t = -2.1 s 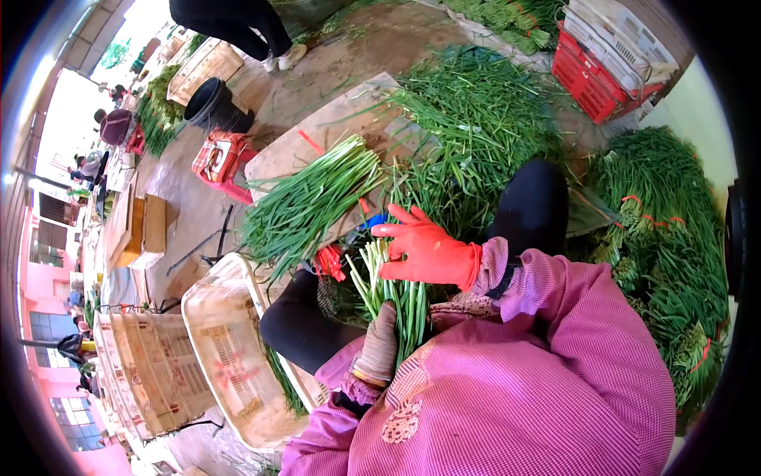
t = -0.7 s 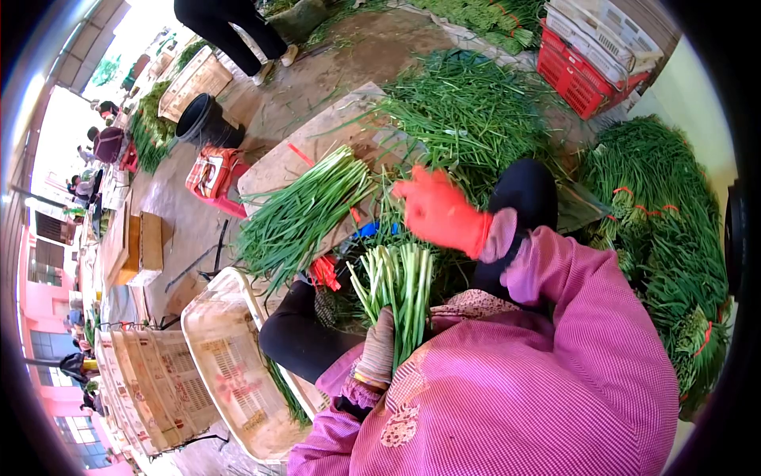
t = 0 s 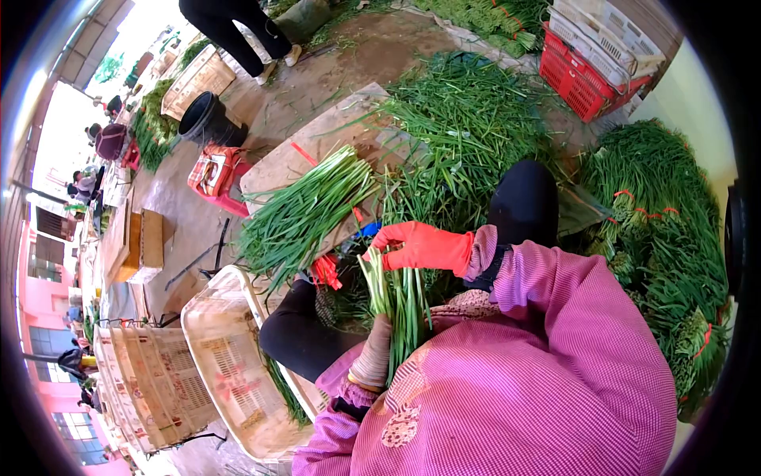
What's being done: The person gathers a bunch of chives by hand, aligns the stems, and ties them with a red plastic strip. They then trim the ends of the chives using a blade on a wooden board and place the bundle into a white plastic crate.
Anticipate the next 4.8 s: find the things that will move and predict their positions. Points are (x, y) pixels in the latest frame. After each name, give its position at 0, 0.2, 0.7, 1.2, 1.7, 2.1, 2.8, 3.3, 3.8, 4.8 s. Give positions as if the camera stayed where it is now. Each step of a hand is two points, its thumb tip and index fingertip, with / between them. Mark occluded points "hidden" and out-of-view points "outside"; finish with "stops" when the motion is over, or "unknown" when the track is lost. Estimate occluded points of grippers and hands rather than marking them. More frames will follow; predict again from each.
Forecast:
bunch of green chives: (402, 302) (402, 298) (406, 300) (391, 301) (396, 311) (424, 169) (355, 275) (294, 272) (273, 306) (178, 307)
left hand: (378, 309)/(415, 302) (394, 308)/(419, 304) (382, 306)/(421, 302) (362, 308)/(404, 298) (385, 305)/(411, 306) (297, 306)/(280, 279) (294, 234)/(299, 218) (210, 290)/(218, 277) (195, 307)/(194, 280) (167, 294)/(155, 275)
right hand: (379, 266)/(371, 256) (384, 252)/(385, 248) (379, 244)/(370, 217) (406, 263)/(390, 244) (358, 273)/(348, 272) (394, 64)/(387, 68) (261, 270)/(249, 208) (427, 217)/(433, 217) (367, 198)/(375, 198) (315, 187)/(316, 188)

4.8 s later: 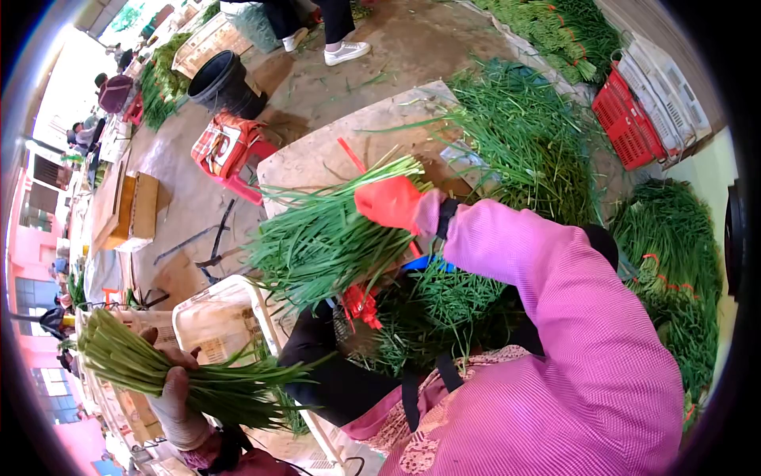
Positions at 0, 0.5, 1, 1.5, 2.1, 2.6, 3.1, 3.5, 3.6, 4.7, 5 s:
bunch of green chives: (190, 378) (267, 231) (374, 206) (372, 210) (368, 206) (366, 210) (365, 208) (362, 211) (360, 210) (338, 210) (333, 220)
left hand: (175, 368)/(151, 324) (271, 245)/(254, 202) (384, 200)/(369, 159) (387, 205)/(366, 160) (388, 207)/(368, 163) (383, 211)/(363, 160) (380, 211)/(362, 158) (380, 210)/(361, 159) (381, 211)/(361, 160) (389, 216)/(377, 183) (396, 215)/(376, 185)
right hand: (367, 206)/(367, 206) (446, 275)/(454, 272) (440, 258)/(443, 249) (425, 271)/(428, 247) (399, 228)/(401, 225) (441, 233)/(439, 229) (419, 229)/(430, 221) (412, 246)/(423, 235) (406, 236)/(414, 233) (395, 224)/(402, 224) (391, 221)/(397, 220)

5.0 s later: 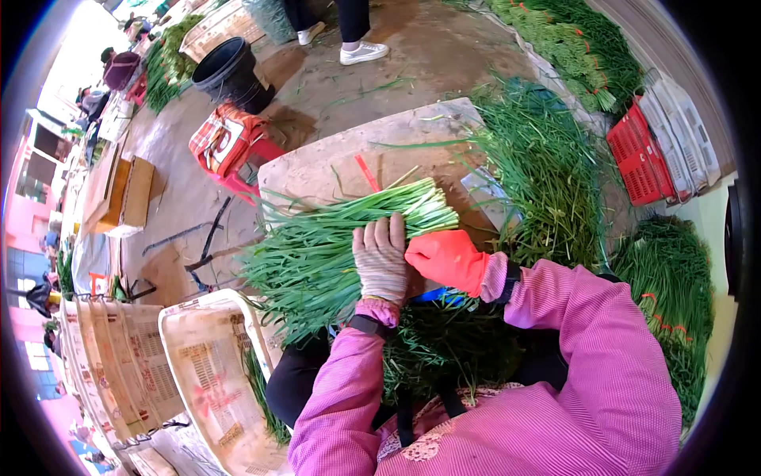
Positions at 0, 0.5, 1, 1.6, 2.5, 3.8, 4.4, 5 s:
bunch of green chives: (342, 244) (337, 251) (341, 246) (331, 254) (349, 247) (362, 242) (356, 242) (361, 239)
left hand: (410, 244)/(394, 211) (406, 241)/(392, 209) (410, 240)/(391, 203) (410, 246)/(394, 217) (357, 297)/(296, 273) (359, 243)/(349, 224) (336, 244)/(343, 230) (345, 231)/(338, 226)
right hand: (408, 255)/(414, 253) (406, 216)/(403, 210) (406, 160)/(404, 154) (395, 206)/(383, 193) (411, 243)/(393, 215) (423, 272)/(410, 259) (402, 251)/(396, 245) (403, 284)/(405, 275)

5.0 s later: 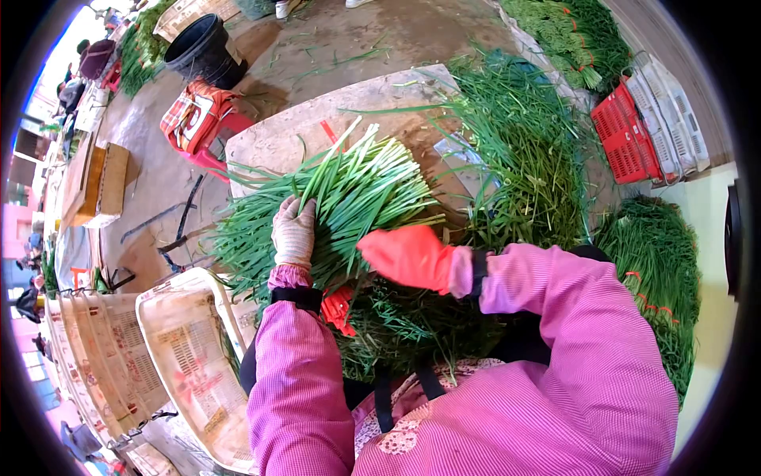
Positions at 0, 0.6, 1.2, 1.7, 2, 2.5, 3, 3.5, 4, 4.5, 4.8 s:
bunch of green chives: (329, 208) (328, 212) (337, 207) (337, 205) (338, 209) (332, 212) (319, 217) (299, 223) stops
red plastic strip: (331, 133) (331, 133) (331, 133) (331, 133) (331, 133) (331, 133) (331, 133) (331, 133) (343, 153) (357, 183) (378, 215)
left hand: (312, 201)/(306, 196) (323, 206)/(315, 196) (320, 206)/(310, 196) (350, 222)/(335, 187) (351, 221)/(333, 185) (337, 253)/(316, 218) (393, 240)/(356, 184) (390, 227)/(353, 185) (389, 225)/(356, 188) (374, 218)/(355, 198) (382, 216)/(361, 173)
right hand: (371, 253)/(373, 244) (392, 179)/(393, 199) (498, 164)/(502, 174) (417, 178)/(411, 188) (439, 173)/(445, 178) (391, 239)/(394, 239) (385, 223)/(390, 224) (362, 180)/(369, 175) (327, 145)/(335, 148) (364, 206)/(363, 198) (374, 196)/(372, 192)

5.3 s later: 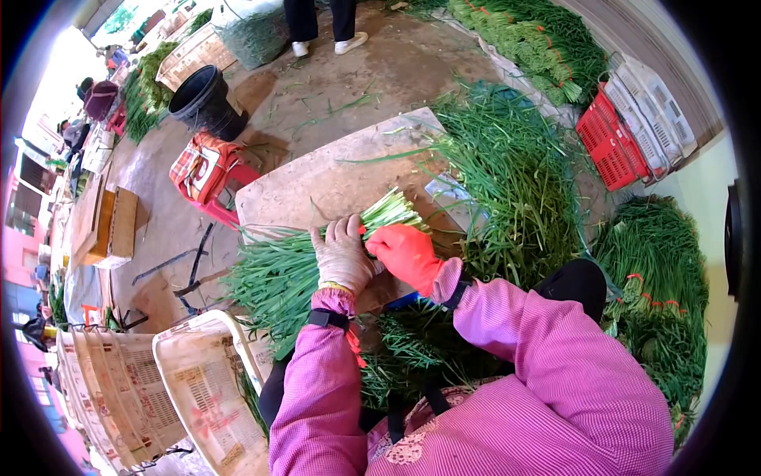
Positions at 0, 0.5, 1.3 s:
bunch of green chives: (307, 264) (301, 262) (294, 280)
left hand: (379, 252)/(355, 213) (381, 242)/(355, 208) (374, 250)/(360, 242)
right hand: (370, 245)/(373, 244) (363, 212)/(362, 206) (363, 220)/(356, 216)

